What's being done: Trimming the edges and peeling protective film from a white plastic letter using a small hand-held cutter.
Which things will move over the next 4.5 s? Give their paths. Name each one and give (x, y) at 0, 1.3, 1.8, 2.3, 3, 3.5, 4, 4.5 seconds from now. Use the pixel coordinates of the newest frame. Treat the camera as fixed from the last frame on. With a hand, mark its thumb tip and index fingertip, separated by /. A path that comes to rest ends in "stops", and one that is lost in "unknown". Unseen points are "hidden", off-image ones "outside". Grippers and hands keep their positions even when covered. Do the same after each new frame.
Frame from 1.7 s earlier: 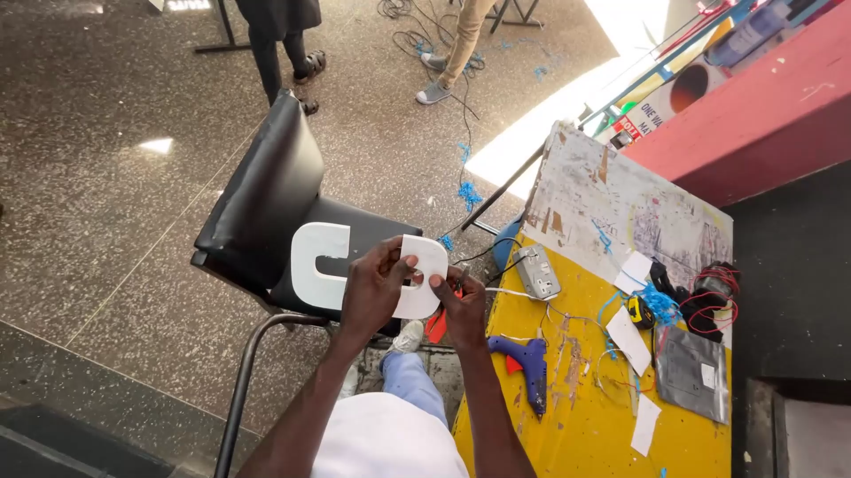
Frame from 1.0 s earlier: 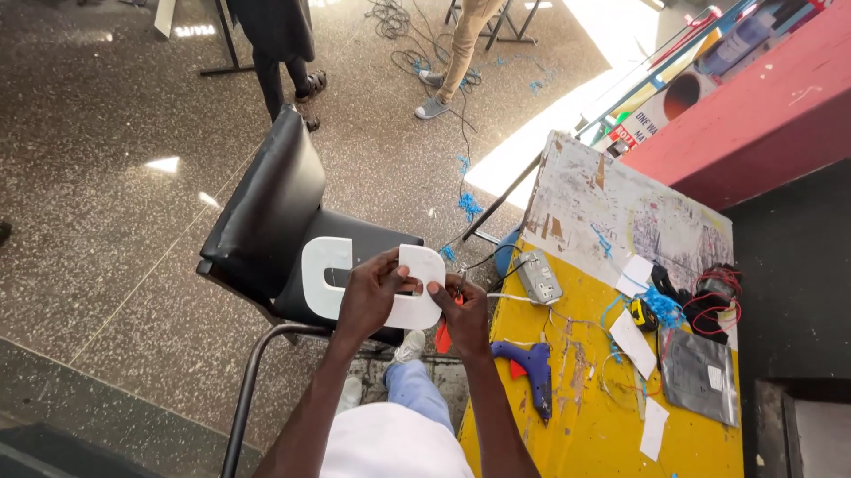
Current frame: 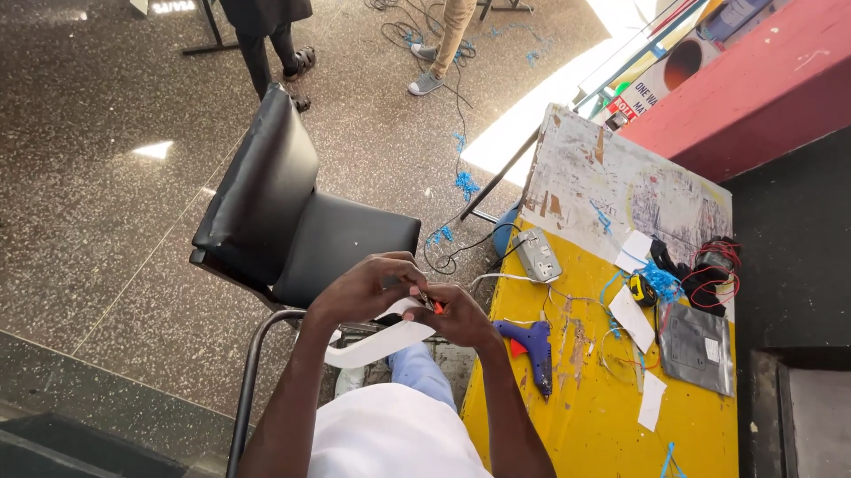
white plastic letter C: (379, 344) (398, 238) (400, 238) (405, 236) (413, 234) (415, 238) (410, 240) (407, 235)
orange-handled cutter: (435, 307) (451, 304) (453, 299) (449, 301) (447, 303) (457, 300) (460, 292) (441, 292)
left hand: (418, 291)/(426, 290) (439, 270)/(434, 266) (449, 281)/(441, 284) (432, 265)/(430, 257) (442, 264)/(438, 263) (442, 268)/(438, 272) (437, 269)/(435, 274) (424, 269)/(426, 269)
right hand: (408, 314)/(416, 315) (460, 256)/(459, 251) (465, 254)/(464, 249) (465, 255)/(466, 249) (457, 262)/(462, 252) (456, 265)/(459, 257) (446, 268)/(451, 257) (426, 268)/(433, 254)

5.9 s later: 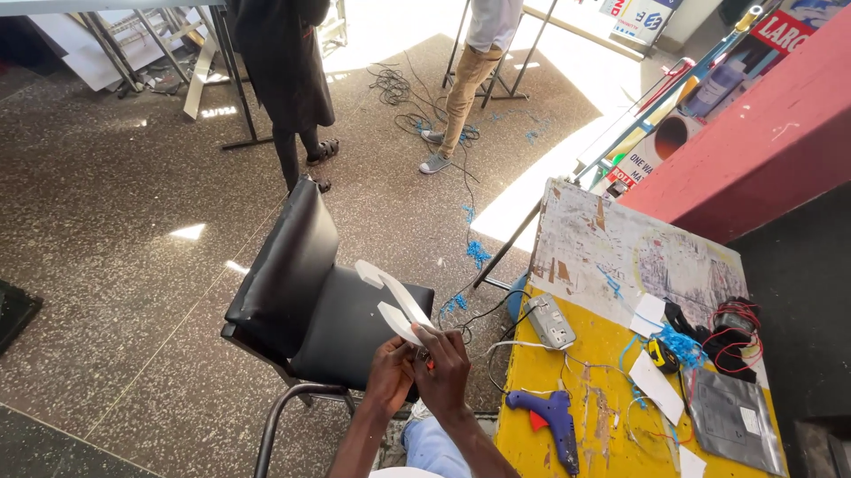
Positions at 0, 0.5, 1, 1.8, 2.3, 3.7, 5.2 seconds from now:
white plastic letter C: (404, 303) (400, 303) (393, 309) (401, 296) (410, 293) (426, 299) (397, 302)
orange-handled cutter: (428, 362) (426, 366) (424, 364) (444, 350) (445, 351) (471, 355) (453, 365)
left hand: (420, 341)/(423, 334) (414, 338)/(423, 335) (406, 345)/(409, 340) (423, 330)/(429, 327) (429, 328)/(430, 328) (389, 296)/(368, 276) (408, 312)/(418, 324)
right hand: (421, 350)/(414, 327) (419, 351)/(412, 330) (415, 351)/(405, 330) (427, 328)/(431, 312) (432, 330)/(435, 313) (484, 304)/(484, 313) (447, 321)/(457, 314)

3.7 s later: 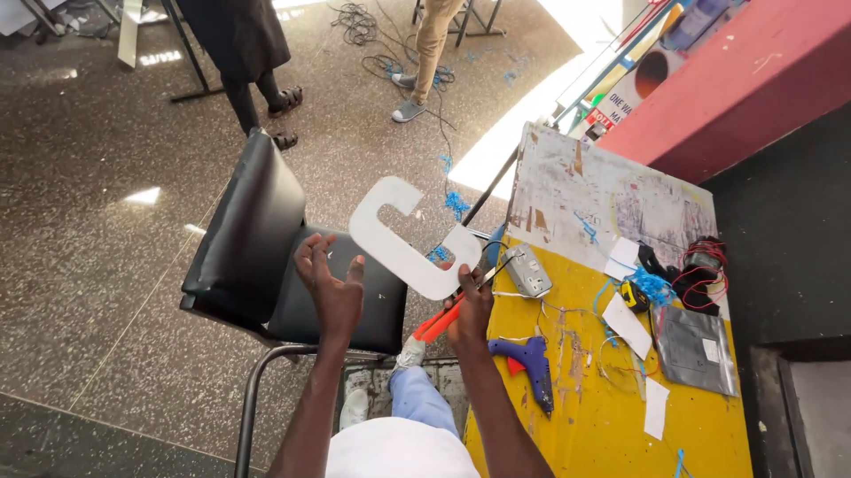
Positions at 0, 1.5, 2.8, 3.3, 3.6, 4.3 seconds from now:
white plastic letter C: (400, 259) (370, 263) (372, 277) stops
orange-handled cutter: (449, 313) (432, 324) (433, 304) stops
left hand: (361, 258)/(336, 239) (382, 273)/(394, 285) (379, 286)/(384, 283) stops
right hand: (461, 261)/(462, 270) (423, 280)/(434, 273) (416, 297)/(430, 277) (418, 294)/(435, 272) (420, 296)/(437, 275) (417, 299)/(432, 280)

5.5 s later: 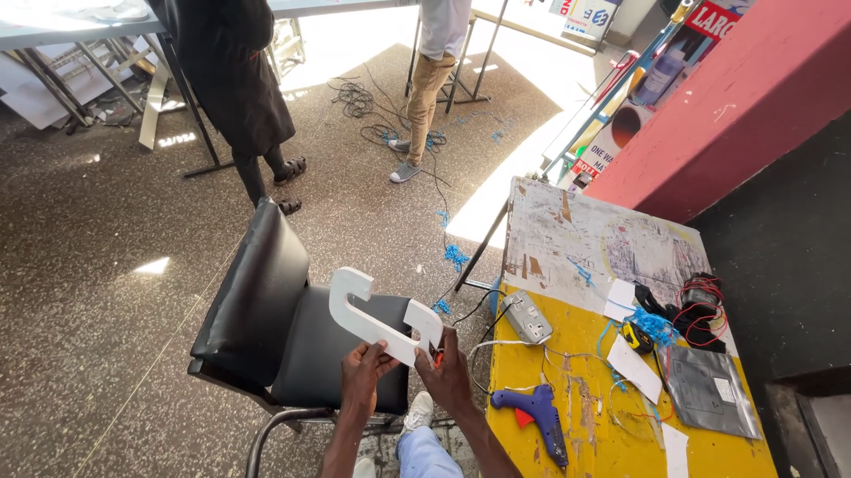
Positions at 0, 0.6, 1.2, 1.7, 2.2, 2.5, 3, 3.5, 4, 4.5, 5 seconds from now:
white plastic letter C: (375, 333) (389, 331) (401, 309) (396, 311) (392, 321) (385, 327) (379, 328) (399, 317) (401, 351) (380, 376) (380, 383)
orange-handled cutter: (439, 357) (452, 362) (454, 377) (454, 377) (457, 369) (456, 354) (449, 361) (455, 382) (463, 391) (448, 405) hidden
left hand: (383, 341)/(388, 341) (394, 343)/(398, 341) (391, 324)/(397, 329) (392, 323)/(400, 322) (388, 334)/(398, 331) (387, 340)/(396, 337) (389, 346)/(400, 348) (367, 326)/(373, 346) (395, 340)/(400, 339) (377, 352)/(376, 359) (412, 357)/(415, 358)
right hand: (418, 353)/(433, 334) (431, 354)/(447, 334) (447, 335)/(460, 316) (446, 334)/(461, 319) (441, 337)/(455, 321) (435, 342)/(448, 326) (428, 349)/(438, 335) (447, 335)/(461, 321) (438, 342)/(449, 321) (415, 360)/(421, 335) (418, 355)/(421, 331)

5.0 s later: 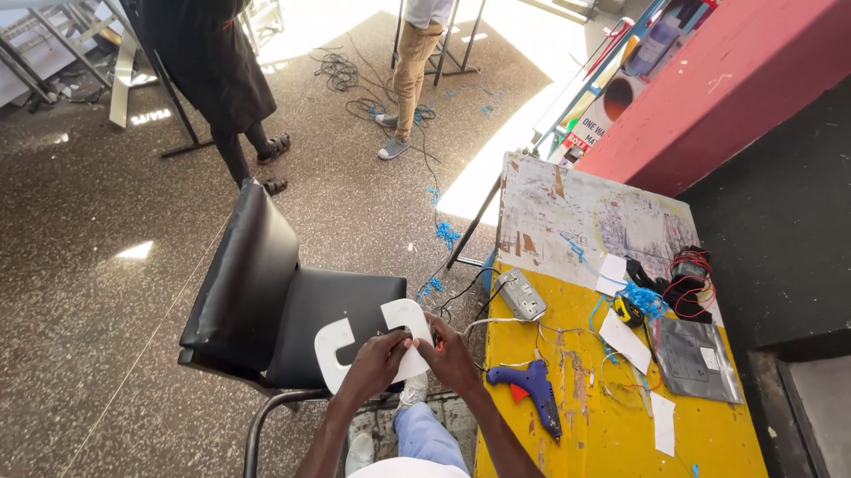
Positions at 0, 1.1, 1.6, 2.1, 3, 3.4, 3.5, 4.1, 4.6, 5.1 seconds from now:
white plastic letter C: (379, 368) (379, 396) (370, 382) (391, 378) (390, 382) (390, 379) (385, 377) (383, 374) (392, 372) (389, 349)
orange-handled cutter: hidden (459, 381) (449, 383) (463, 387) (450, 390) (450, 392) (447, 392) (446, 391) (463, 386) (446, 388)
left hand: (411, 341)/(413, 342) (401, 357)/(404, 338) (404, 347)/(399, 343) (421, 360)/(414, 373) (412, 359)/(415, 365) (411, 361)/(416, 363) (408, 363)/(412, 359) (398, 358)/(409, 351) (409, 357)/(412, 363) (404, 322)/(408, 347)
right hand: (416, 340)/(418, 315) (411, 350)/(411, 349) (438, 328)/(436, 328) (428, 338)/(428, 332) (424, 335)/(423, 333) (423, 335)/(421, 333) (419, 336)/(416, 333) (407, 342)/(411, 346) (415, 340)/(416, 339) (405, 344)/(409, 330)

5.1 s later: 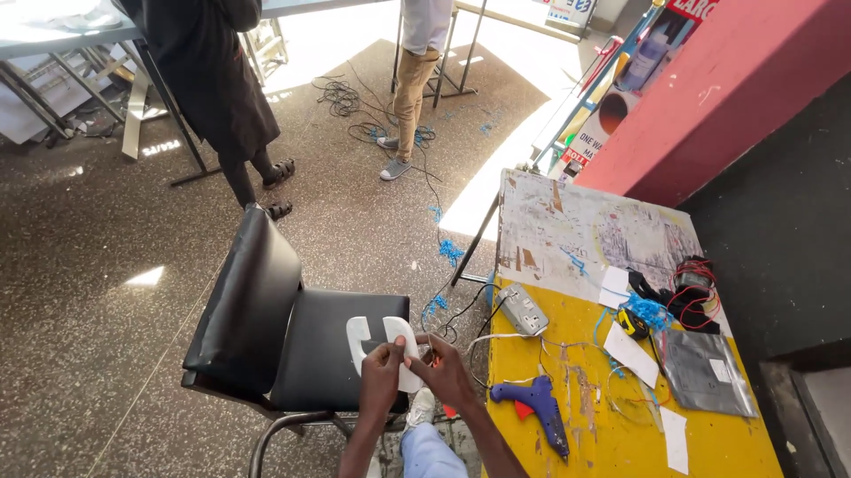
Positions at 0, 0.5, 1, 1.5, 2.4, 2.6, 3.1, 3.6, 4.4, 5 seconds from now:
white plastic letter C: (388, 365) (366, 332) (361, 330) (404, 375) (410, 394) (409, 397) (395, 362) (389, 380) stops
left hand: (402, 338)/(407, 362) (407, 340)/(406, 341) (414, 335)/(410, 329) (416, 339)/(419, 335) (406, 349)/(405, 352) (397, 359)/(399, 366) (391, 365)/(394, 379) (360, 340)/(357, 349) (410, 344)/(402, 327) (407, 343)/(404, 323)
right hand: (404, 360)/(407, 345) (426, 344)/(424, 336) (426, 347)/(423, 333) (417, 349)/(415, 346) (413, 354)/(412, 361) (406, 370)/(417, 379) (405, 372)/(400, 368) (432, 340)/(425, 337) stops

